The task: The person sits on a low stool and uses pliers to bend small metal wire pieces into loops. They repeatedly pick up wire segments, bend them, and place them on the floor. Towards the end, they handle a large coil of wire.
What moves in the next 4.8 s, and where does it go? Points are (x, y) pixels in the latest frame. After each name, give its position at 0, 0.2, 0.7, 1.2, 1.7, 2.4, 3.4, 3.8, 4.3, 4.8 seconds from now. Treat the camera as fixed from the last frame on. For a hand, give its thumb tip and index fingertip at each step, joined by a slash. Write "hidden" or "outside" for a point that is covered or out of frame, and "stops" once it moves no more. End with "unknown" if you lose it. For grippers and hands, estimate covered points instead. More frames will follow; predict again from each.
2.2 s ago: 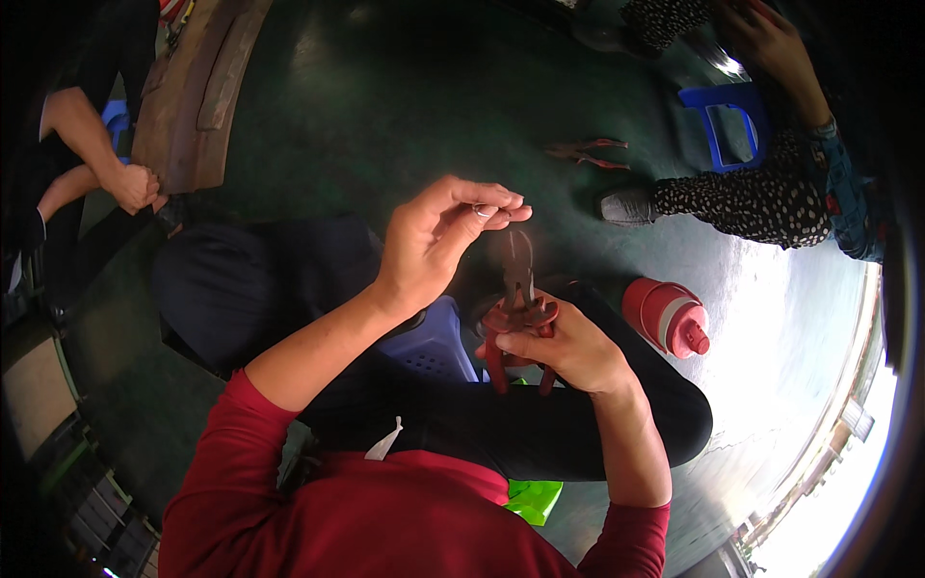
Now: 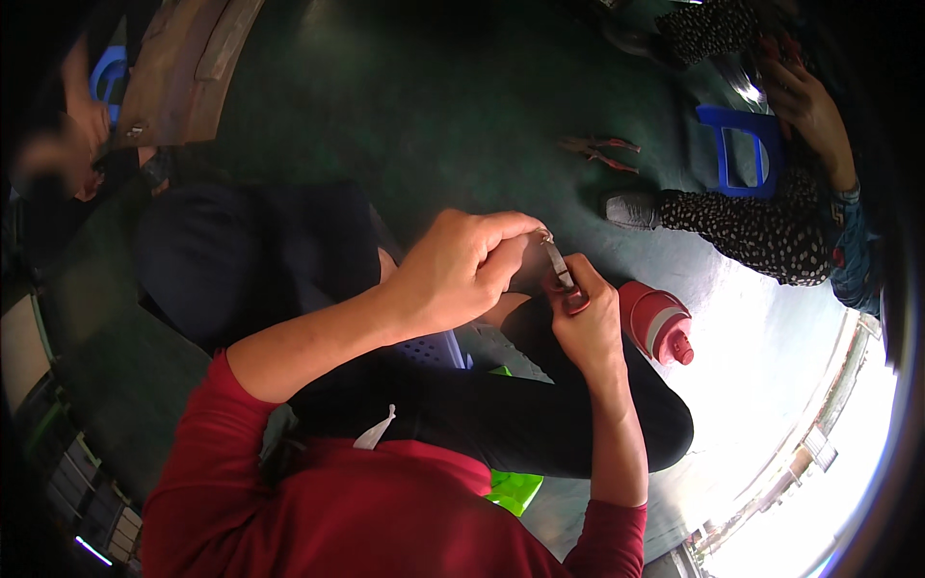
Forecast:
red-handled pliers: (564, 275) (563, 268) (568, 272) (580, 277) (560, 310) (562, 299) (562, 275) (552, 284) (546, 304) (537, 309)
small bent wire hook: (543, 234) (541, 231) (545, 237) (538, 206) (534, 29) hidden hidden hidden hidden hidden
black plastic crate with yellow stains: hidden hidden hidden hidden hidden (193, 300) (188, 294) (225, 244) (342, 21) (318, 22)
left hand: (519, 239)/(540, 236) (520, 239)/(539, 234) (526, 248)/(547, 239) (516, 223)/(524, 204) (527, 41)/(520, 40) (144, 243)/(149, 232) (169, 358)/(147, 331) (163, 270)/(164, 217) outside outside
right hand: (559, 290)/(556, 272) (564, 285)/(561, 264) (570, 287)/(573, 261) (587, 298)/(588, 267) (578, 328)/(579, 300) (570, 306)/(566, 291) (575, 288)/(569, 281) (560, 290)/(561, 280) (565, 313)/(560, 296) (559, 322)/(555, 297)

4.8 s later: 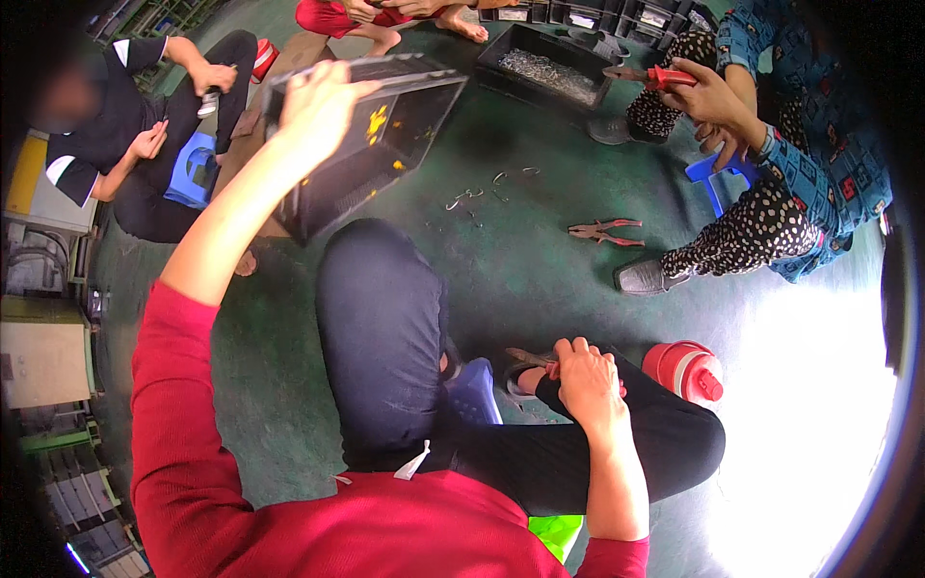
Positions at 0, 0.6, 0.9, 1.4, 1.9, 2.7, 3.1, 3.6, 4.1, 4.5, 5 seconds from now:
red-handled pliers: (549, 366) (554, 357) (563, 352) (567, 356) (566, 341) (537, 367) (527, 371) (528, 371) (529, 372) (534, 369) (522, 368)
black plastic crate with yellow stains: (369, 142) (290, 363) (268, 341) (240, 320) (242, 292) stops
left hand: (339, 111)/(366, 86) (275, 422)/(257, 410) (280, 393)/(261, 397) (235, 348)/(217, 355) (429, 450)/(472, 393) (478, 318)/(493, 302) (474, 313)/(489, 301) (538, 314)/(563, 289) (452, 203)/(468, 190) (466, 269)/(473, 250) (457, 261)/(467, 243)
right hand: (571, 375)/(564, 352) (561, 362)/(562, 350) (574, 360)/(569, 350) (567, 359)/(574, 350) (583, 346)/(580, 329) (556, 368)/(552, 352) (544, 374)/(540, 353) stops

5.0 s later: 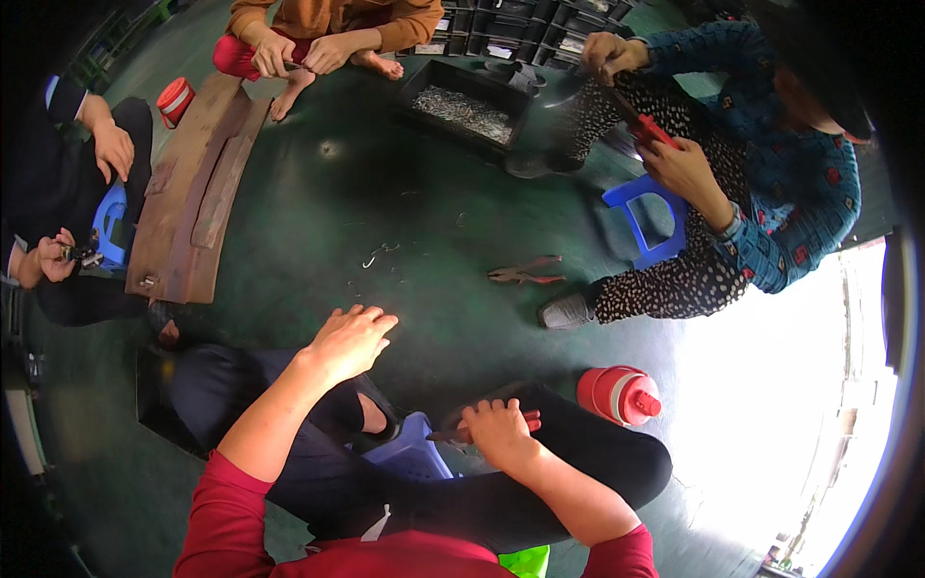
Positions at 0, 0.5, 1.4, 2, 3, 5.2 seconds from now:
red-handled pliers: (465, 432) (557, 447) (548, 455) outside (855, 299) (809, 220)
large coil of silver wire: (609, 155) (609, 155) (609, 155) (609, 155) (609, 155) (684, 182)
left hand: (386, 344)/(393, 320) (401, 407)/(430, 371) (413, 386)/(420, 382) (576, 558)/(568, 545) (867, 304)/(850, 307) (803, 209)/(797, 214)
right hand: (481, 432)/(478, 417) (576, 455)/(577, 428) (556, 462)/(559, 442) outside (858, 319)/(859, 296) (732, 147)/(725, 149)

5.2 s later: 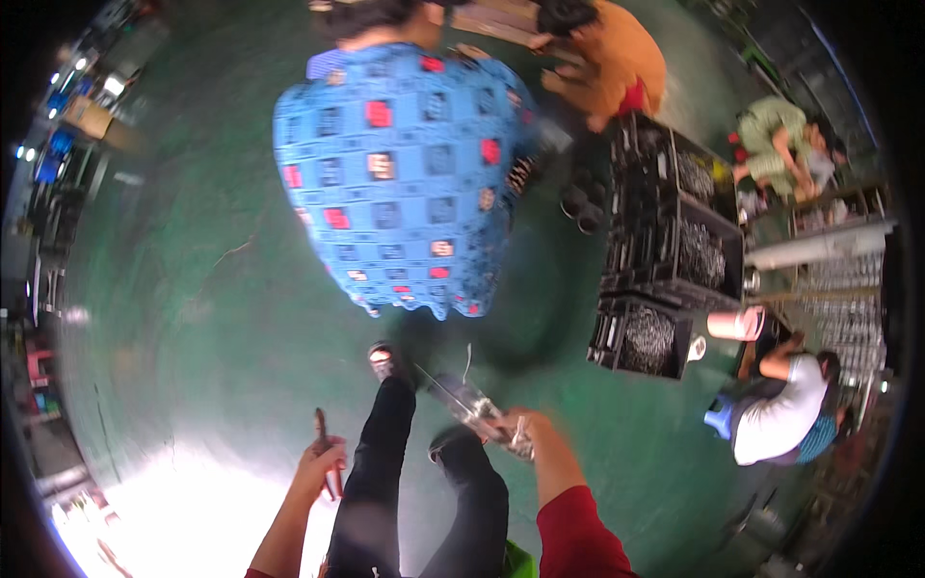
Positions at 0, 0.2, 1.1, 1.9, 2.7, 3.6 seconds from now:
red-handled pliers: (327, 452) (278, 486) (142, 421) (90, 159) (192, 8) outside
large coil of silver wire: (477, 412) (446, 446) (187, 255) (221, 63) outside outside
left hand: (346, 445)/(348, 439) (288, 481)/(288, 478) (141, 407)/(145, 411) (95, 154)/(94, 158) (197, 10)/(195, 10) outside
right hand: (487, 415)/(491, 421) (449, 449)/(450, 454) (169, 251)/(189, 245) (195, 43)/(222, 49) outside outside

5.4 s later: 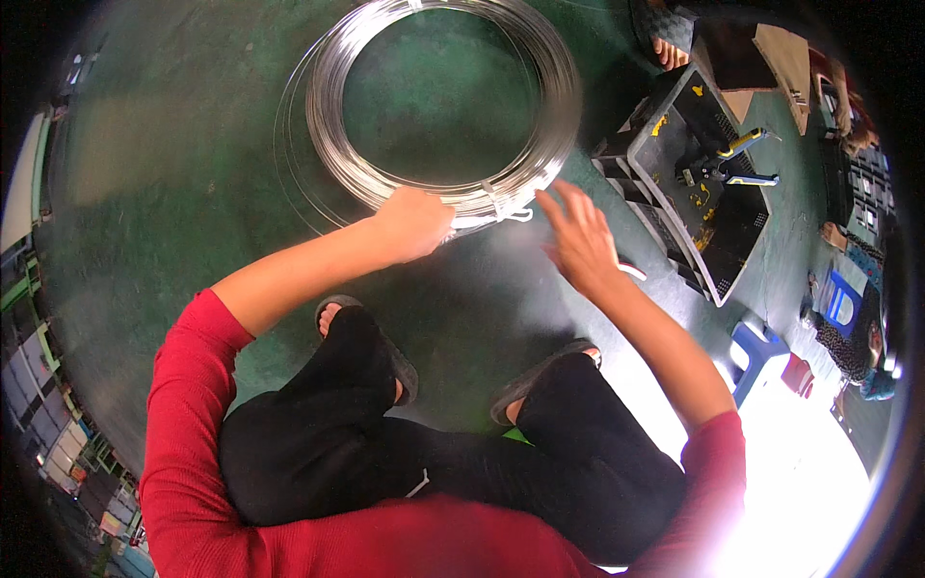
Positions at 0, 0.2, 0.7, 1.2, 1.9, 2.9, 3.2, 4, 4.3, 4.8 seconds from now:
white plastic tie strap: (506, 207) (476, 225) (464, 224) (460, 270) (485, 172) (454, 183) (486, 216) stops
white plastic tie strap: (415, 4) (415, 4) (415, 4) (415, 4) (415, 4) (415, 4) outside outside outside outside
left hand: (464, 238)/(434, 227) (459, 275)/(435, 271) (471, 196)/(452, 216) (418, 249)/(447, 194) (470, 159)/(474, 150) (387, 13)/(413, 32) (387, 0)/outside outside (362, 15)/(360, 3) (376, 33)/(366, 7)
right hand: (555, 253)/(553, 200) (530, 231)/(504, 176) (472, 249)/(471, 238) (405, 383)/(435, 369) (501, 245)/(505, 216) (501, 311)/(508, 290) (491, 270)/(471, 229) (436, 20)/(439, 19) outside/(435, 2) (431, 30)/(447, 19)

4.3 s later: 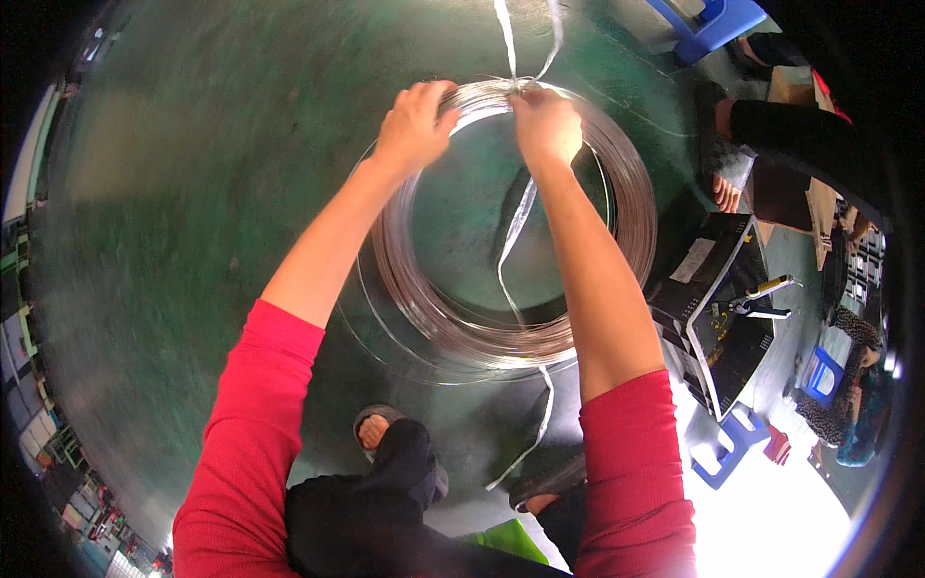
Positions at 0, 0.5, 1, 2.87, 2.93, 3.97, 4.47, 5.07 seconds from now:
white plastic tie strap: (517, 82) (521, 89) (513, 86) (499, 99) (496, 96) (498, 86) (570, 155) (570, 155)
left hand: (453, 104)/(450, 85) (460, 127)/(454, 90) (458, 126)/(452, 89) (454, 140)/(460, 90) (455, 140)/(460, 89) (451, 135)/(458, 85) (458, 130)/(444, 72) (392, 106)/(365, 87)
right hand: (517, 99)/(527, 102) (516, 136)/(533, 125) (511, 103)/(507, 116) (506, 131)/(505, 121) (504, 158)/(504, 140) outside (639, 211)/(646, 196) (540, 371)/(541, 356)

